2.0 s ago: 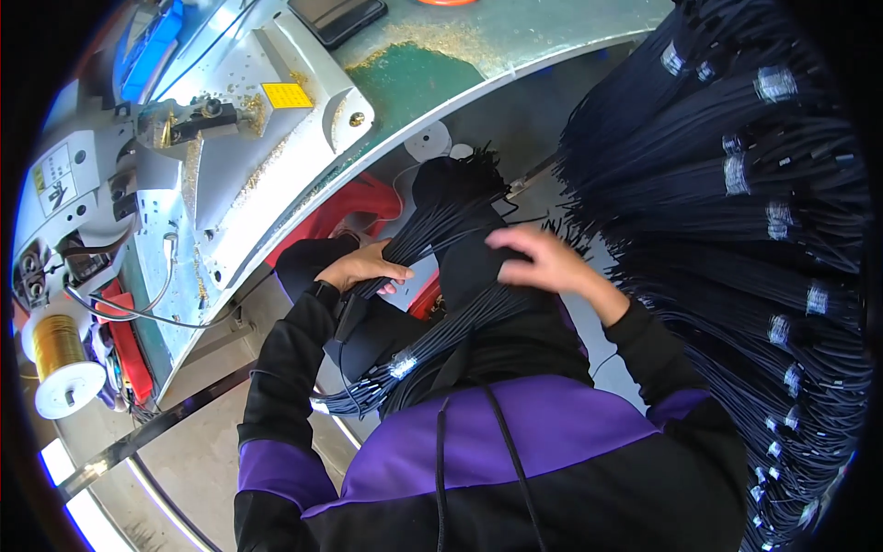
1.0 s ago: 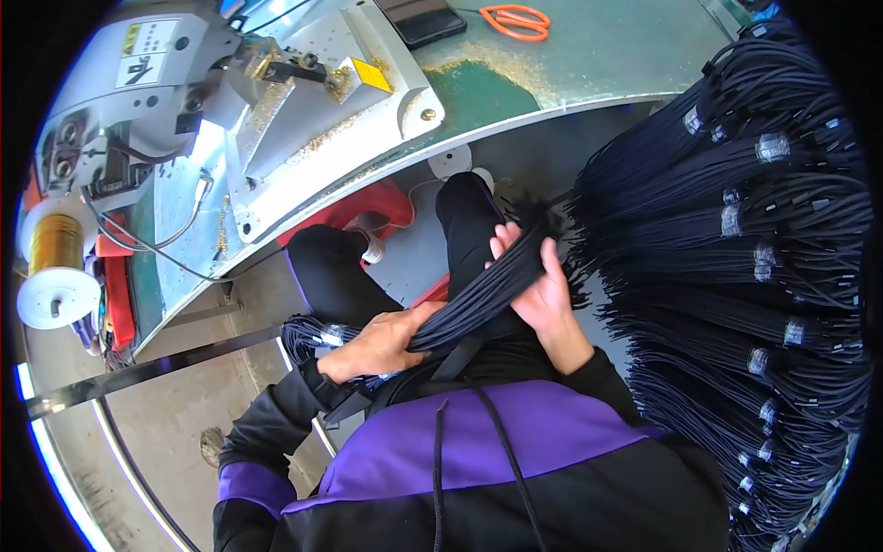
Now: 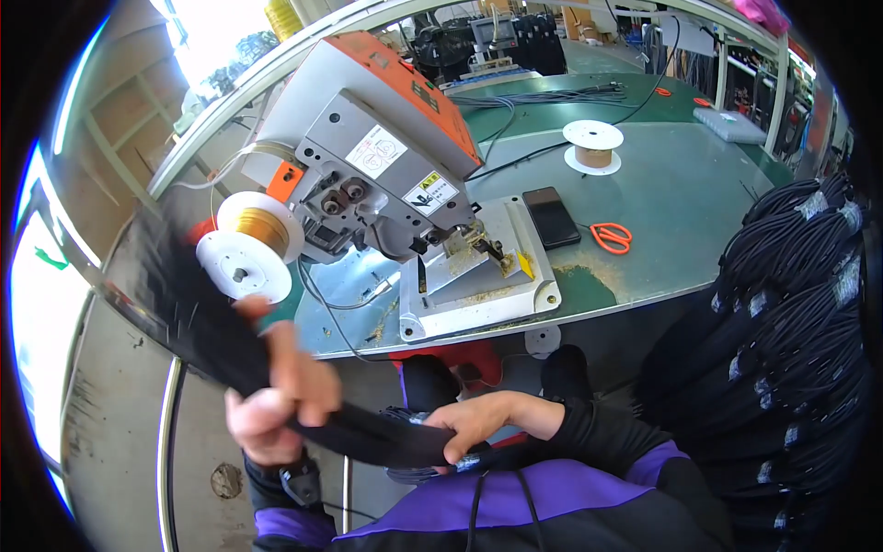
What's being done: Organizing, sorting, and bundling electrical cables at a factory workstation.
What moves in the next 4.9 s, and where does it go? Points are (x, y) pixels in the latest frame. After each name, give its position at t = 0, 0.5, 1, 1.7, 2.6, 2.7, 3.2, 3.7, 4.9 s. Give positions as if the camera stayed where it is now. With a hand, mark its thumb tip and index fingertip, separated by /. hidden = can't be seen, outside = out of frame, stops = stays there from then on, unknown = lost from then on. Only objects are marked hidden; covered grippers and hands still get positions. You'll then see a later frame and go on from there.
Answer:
bundle of black braided cables: (283, 393) (356, 418) (409, 356) (435, 336) (428, 324) (421, 321) (450, 329) (450, 326) (447, 347)
left hand: (274, 405)/(261, 297) (310, 369)/(317, 353) (410, 344)/(428, 330) (440, 319)/(451, 309) (436, 308)/(445, 304) (430, 303)/(437, 298) (471, 315)/(474, 310) (469, 310)/(473, 307) (470, 339)/(478, 338)
right hand: (447, 466)/(418, 463) (414, 461)/(404, 473) (466, 412)/(459, 430) (485, 372)/(475, 382) (476, 242)/(472, 266) (475, 236)/(469, 257) (474, 268)/(475, 290) (469, 266)/(470, 287) (485, 263)/(480, 283)

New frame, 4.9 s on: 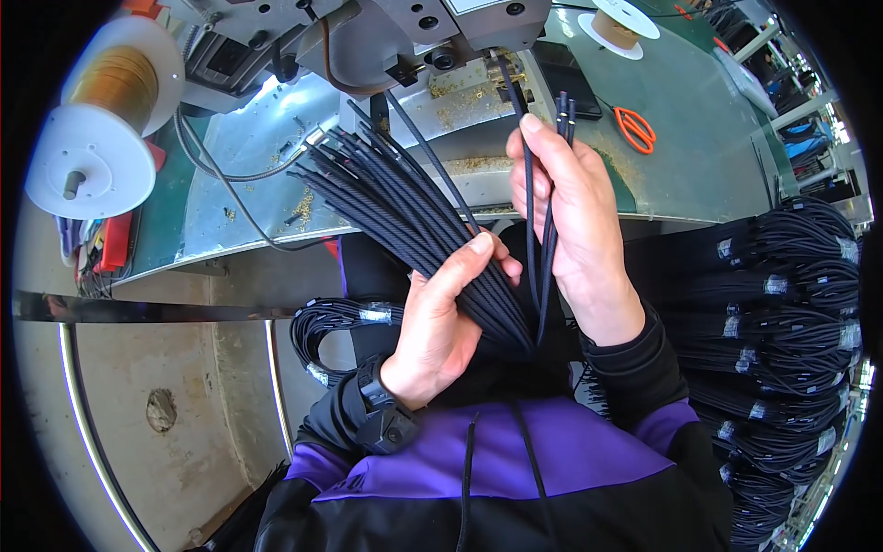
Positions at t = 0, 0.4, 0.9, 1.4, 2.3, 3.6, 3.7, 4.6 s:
bundle of black braided cables: (439, 248) (452, 253) (436, 242) (419, 240) (416, 228) (363, 247) (360, 247) (342, 252)
orange-handled scissors: (632, 127) (632, 127) (632, 127) (632, 127) (632, 127) (540, 246) (532, 252) (457, 254)
left hand: (482, 240)/(491, 237) (501, 251)/(505, 246) (475, 238)/(481, 227) (459, 226)/(464, 219) (456, 214)/(459, 207) (407, 236)/(405, 224) (403, 238)/(402, 225) (379, 244)/(380, 236)
right hand: (531, 121)/(514, 151) (503, 124)/(488, 163) (527, 102)/(510, 139) (511, 82)/(498, 121) (517, 172)/(514, 224) (535, 264)/(544, 236) (520, 279)/(531, 245) (445, 284)/(474, 242)

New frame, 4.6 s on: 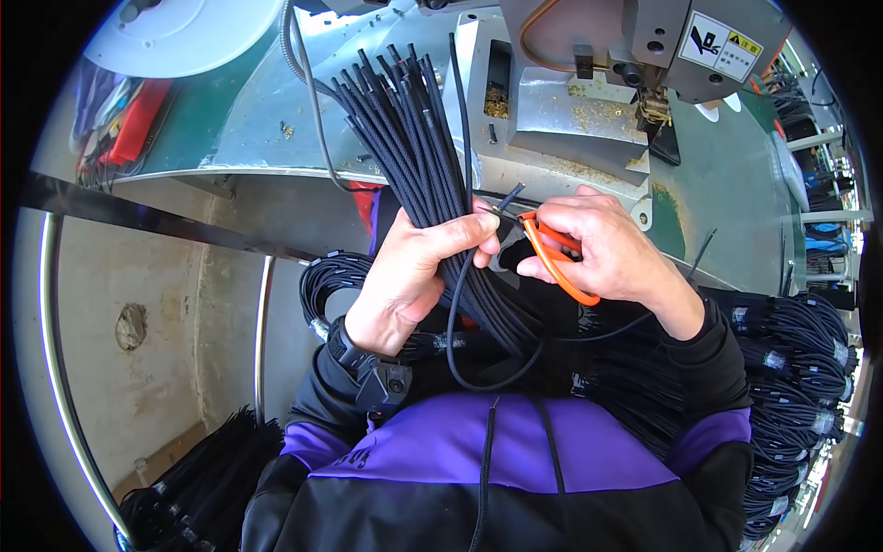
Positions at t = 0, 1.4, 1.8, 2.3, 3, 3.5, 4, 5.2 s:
bundle of black braided cables: (439, 214) (468, 199) (456, 205) (460, 207) (459, 212) (556, 231) (553, 247) (502, 221)
orange-handled scissors: (549, 253) (740, 171) stops
left hand: (488, 220)/(484, 210) (498, 174)/(495, 173) (464, 167)/(475, 170) (462, 168)/(466, 168) (465, 175)/(467, 171) (612, 274)/(608, 247) (601, 295)/(593, 272) (550, 235)/(548, 215)
right hand: (527, 278)/(567, 246) (665, 189)/(636, 232) (675, 177)/(650, 217) (677, 164)/(655, 204) (664, 176)/(635, 212) (673, 184)/(642, 206) (746, 148)/(719, 129) (659, 122)/(644, 145)

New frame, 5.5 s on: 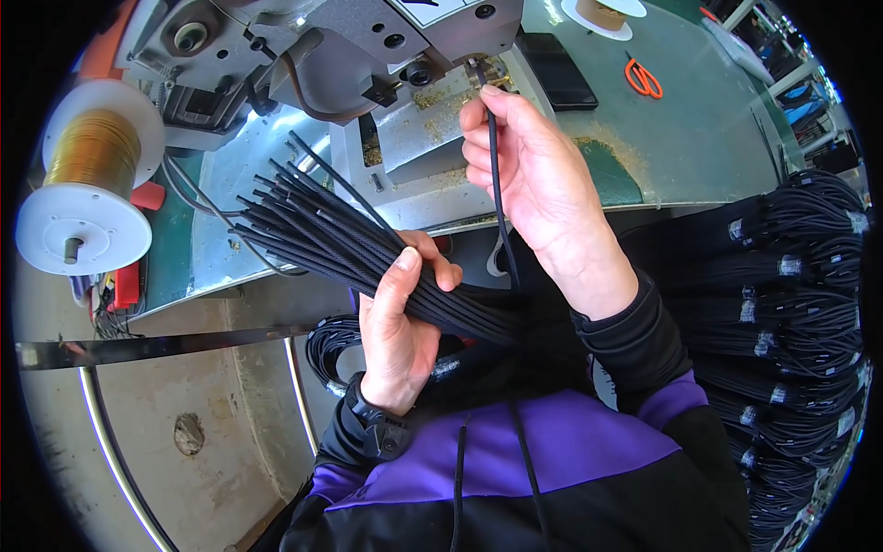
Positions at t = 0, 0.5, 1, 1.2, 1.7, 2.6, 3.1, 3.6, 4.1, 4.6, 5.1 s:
bundle of black braided cables: (375, 266) (440, 258) (400, 250) (426, 247) (394, 243) (441, 247) (422, 250) (416, 244) (434, 239) (380, 234) (403, 239)
left hand: (411, 255)/(419, 242) (487, 250)/(495, 240) (438, 231)/(444, 227) (476, 237)/(477, 231) (441, 225)/(442, 215) (502, 238)/(495, 213) (477, 235)/(470, 222) (474, 230)/(464, 211) (489, 219)/(479, 202) (410, 200)/(418, 198) (445, 213)/(452, 207)
right hand: (489, 91)/(471, 122) (487, 163)/(475, 202) (496, 94)/(470, 137) (477, 139)/(460, 179) (501, 82)/(486, 120) (485, 189)/(488, 202) (527, 144)/(509, 180) (490, 138)/(476, 175) (492, 167)/(485, 197) (494, 81)/(472, 112) (502, 100)/(485, 143)

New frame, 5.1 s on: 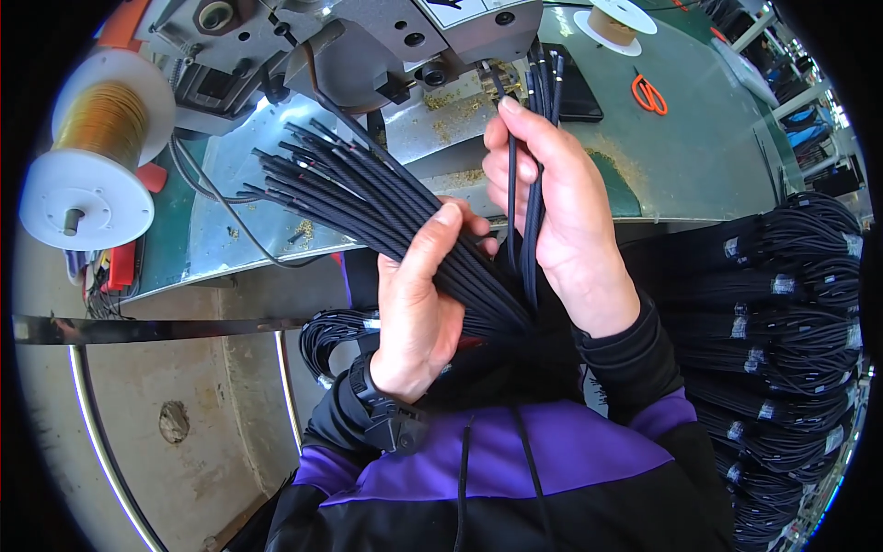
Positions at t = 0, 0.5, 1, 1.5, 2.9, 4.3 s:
bundle of black braided cables: (407, 235) (394, 232) (448, 245) (410, 235) (438, 232) (414, 226)
left hand: (451, 211)/(457, 206) (425, 205)/(436, 197) (493, 230)/(495, 230) (449, 212)/(453, 203) (482, 216)/(483, 209) (436, 199)/(440, 191)
right hand: (514, 105)/(494, 146) (505, 90)/(487, 123) (493, 141)/(480, 171) (512, 93)/(487, 120) (492, 144)/(480, 171) (479, 153)/(467, 154)

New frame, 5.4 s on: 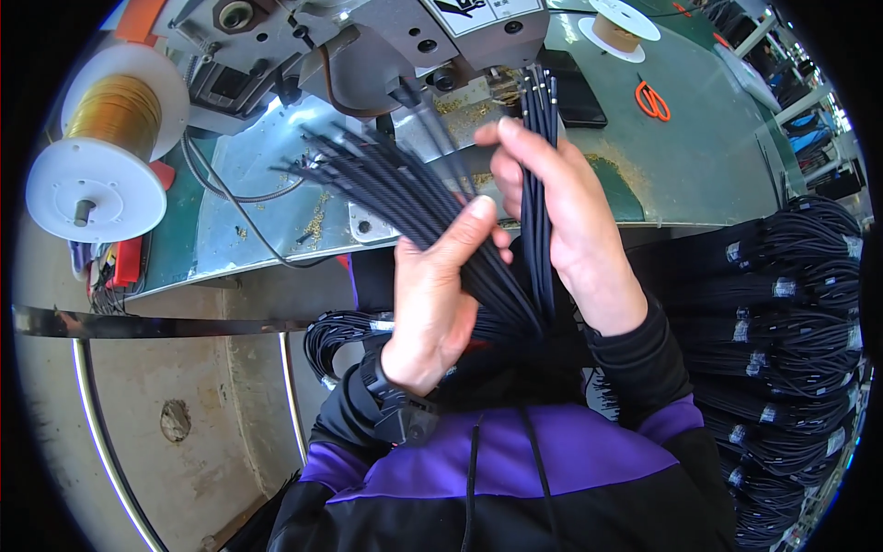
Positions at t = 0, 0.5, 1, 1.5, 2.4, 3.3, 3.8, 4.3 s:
bundle of black braided cables: (435, 228) (418, 223) (416, 229) (398, 246) (398, 284) (368, 290) (360, 284) (437, 262)
left hand: (477, 204)/(479, 203) (468, 203)/(468, 200) (449, 201)/(459, 211) (384, 200)/(404, 221) (409, 260)/(430, 221) (283, 251)/(368, 196) (350, 258)/(366, 234) (467, 278)/(485, 257)
right hand: (507, 124)/(495, 150) (520, 94)/(498, 124) (535, 114)/(513, 138) (618, 127)/(604, 148) (461, 364)/(455, 319) (462, 398)/(442, 361) (474, 404)/(464, 374) (490, 358)/(491, 345)

